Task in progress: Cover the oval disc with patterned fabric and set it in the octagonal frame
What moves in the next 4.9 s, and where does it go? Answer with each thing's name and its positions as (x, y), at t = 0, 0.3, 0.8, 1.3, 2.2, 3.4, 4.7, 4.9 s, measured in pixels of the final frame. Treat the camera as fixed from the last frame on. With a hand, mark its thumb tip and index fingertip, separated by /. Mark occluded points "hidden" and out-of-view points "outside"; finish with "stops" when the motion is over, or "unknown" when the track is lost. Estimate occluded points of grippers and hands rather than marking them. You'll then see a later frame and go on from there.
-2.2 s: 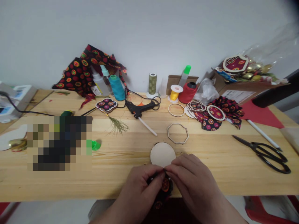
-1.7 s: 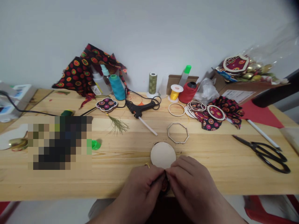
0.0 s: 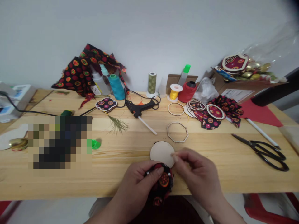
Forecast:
round black patterned fabric piece with white beads: (160, 184) (157, 178) (161, 185) (161, 186) (161, 185) (159, 175) (159, 179) (159, 179)
left hand: (168, 166)/(167, 180) (165, 162)/(166, 171) (166, 167)/(172, 172) (165, 171)/(174, 181) (168, 168)/(168, 184) (171, 174)/(168, 173) (164, 166)/(165, 173) (164, 167)/(166, 173)
right hand: (178, 156)/(175, 162) (179, 199)/(186, 216) (170, 166)/(164, 165) (170, 167)/(164, 174) (168, 161)/(167, 170) (171, 169)/(169, 177) (168, 165)/(164, 165) (168, 165)/(163, 166)

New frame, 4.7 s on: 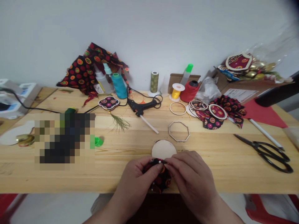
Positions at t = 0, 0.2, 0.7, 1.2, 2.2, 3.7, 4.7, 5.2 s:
round black patterned fabric piece with white beads: (160, 177) (160, 176) (161, 177) (161, 176) (158, 174) (161, 185) (156, 174) (157, 173)
black scissors: (264, 152) (264, 152) (264, 152) (264, 152) (254, 157) (191, 182) (207, 163) (203, 165)
left hand: (165, 164)/(166, 171) (165, 165)/(167, 171) (166, 166)/(170, 174) (169, 163)/(169, 171) (167, 158)/(168, 166) (169, 169)/(172, 176) (164, 158)/(164, 164) (161, 160)/(154, 155)
right hand: (169, 163)/(165, 163) (169, 163)/(164, 164) (174, 157)/(169, 161) (202, 144)/(198, 146) (250, 161)/(246, 157) (191, 201)/(191, 201) (190, 165)/(200, 168) (187, 165)/(194, 165)

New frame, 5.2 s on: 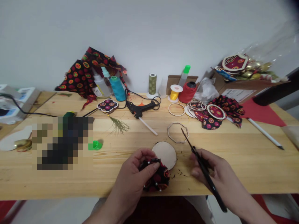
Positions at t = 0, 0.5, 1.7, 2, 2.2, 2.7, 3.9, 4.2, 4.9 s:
round black patterned fabric piece with white beads: (156, 175) (161, 178) (160, 182) (161, 183) (161, 183) (161, 183) (166, 178) (165, 182) (162, 178)
black scissors: (202, 167) (189, 168) (186, 180) (185, 180) (186, 180) (187, 179) (192, 159) (188, 162) (192, 157)
left hand: (161, 162)/(153, 157) (169, 167)/(167, 164) (166, 166)/(167, 169) (166, 166)/(167, 169) (166, 167)/(168, 170) (167, 168)/(170, 173) (168, 167)/(170, 166) (172, 171)/(167, 172) (165, 165)/(167, 166)
right hand: (186, 167)/(194, 166) (168, 169)/(171, 167) (175, 191)/(187, 181) (175, 194)/(187, 184) (176, 194)/(189, 186) (179, 194)/(194, 190) (172, 163)/(176, 163) (169, 168)/(174, 167) (173, 159)/(177, 160)

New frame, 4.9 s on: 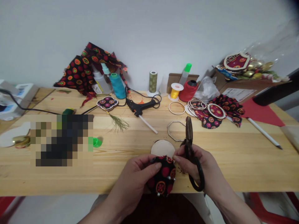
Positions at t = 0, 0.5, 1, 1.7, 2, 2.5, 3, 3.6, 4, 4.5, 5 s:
round black patterned fabric piece with white beads: (162, 176) (146, 162) (158, 172) (163, 168) (163, 161) (164, 155) stops
black scissors: (192, 155) (220, 150) (226, 151) stops
left hand: (165, 163)/(167, 164) (146, 151)/(146, 146) (156, 158)/(159, 156) (161, 163)/(164, 166) (157, 153)/(159, 156) (155, 147)/(156, 151) (154, 148)/(155, 153) (152, 148)/(153, 151) (152, 146)/(153, 151) (154, 154)/(156, 140) (153, 153)/(156, 133)
right hand: (173, 157)/(177, 158) (215, 152)/(214, 147) (211, 154)/(205, 148) (172, 158)/(173, 162) (172, 150)/(171, 155) (172, 144)/(170, 149) (172, 144)/(172, 151) (172, 143)/(171, 148) (172, 143)/(171, 147) (170, 153)/(171, 138) (172, 158)/(169, 141)

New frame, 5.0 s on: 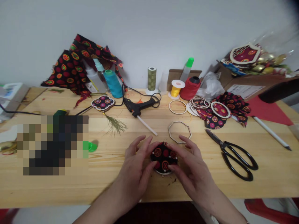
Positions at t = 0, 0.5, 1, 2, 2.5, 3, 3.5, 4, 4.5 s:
left hand: (152, 158)/(155, 136) (152, 159)/(155, 139) (157, 165)/(160, 145) (159, 170)/(163, 165) (159, 169)/(163, 166) (158, 170)/(164, 165) (155, 166)/(164, 158) stops
right hand: (173, 163)/(169, 145) (173, 162)/(168, 146) (172, 164)/(167, 147) (175, 172)/(168, 167) (174, 172)/(168, 169) (173, 177)/(168, 163) (158, 193)/(159, 149) (162, 186)/(165, 146) (165, 185)/(169, 144)

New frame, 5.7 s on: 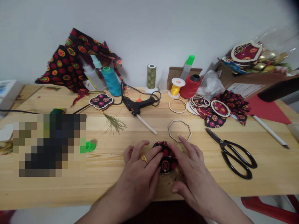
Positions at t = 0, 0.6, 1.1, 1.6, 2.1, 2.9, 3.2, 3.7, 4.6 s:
octagonal wooden frame: (179, 131) (179, 131) (179, 131) (179, 131) (180, 132) (166, 151) (162, 156) (174, 147) (183, 134)
left hand: (156, 165)/(165, 154) (157, 165)/(166, 155) (150, 162)/(162, 152) (140, 158)/(147, 150) (141, 158)/(148, 150) (142, 156)/(150, 149) (143, 158)/(149, 148) (143, 158)/(149, 147) (147, 159)/(152, 143)
right hand: (166, 185)/(169, 145) (176, 189)/(174, 151) (182, 177)/(178, 148) (187, 147)/(182, 143) (186, 142)/(182, 144) (178, 167)/(170, 168) (172, 171)/(166, 173) (185, 161)/(176, 161) (170, 160)/(161, 150)

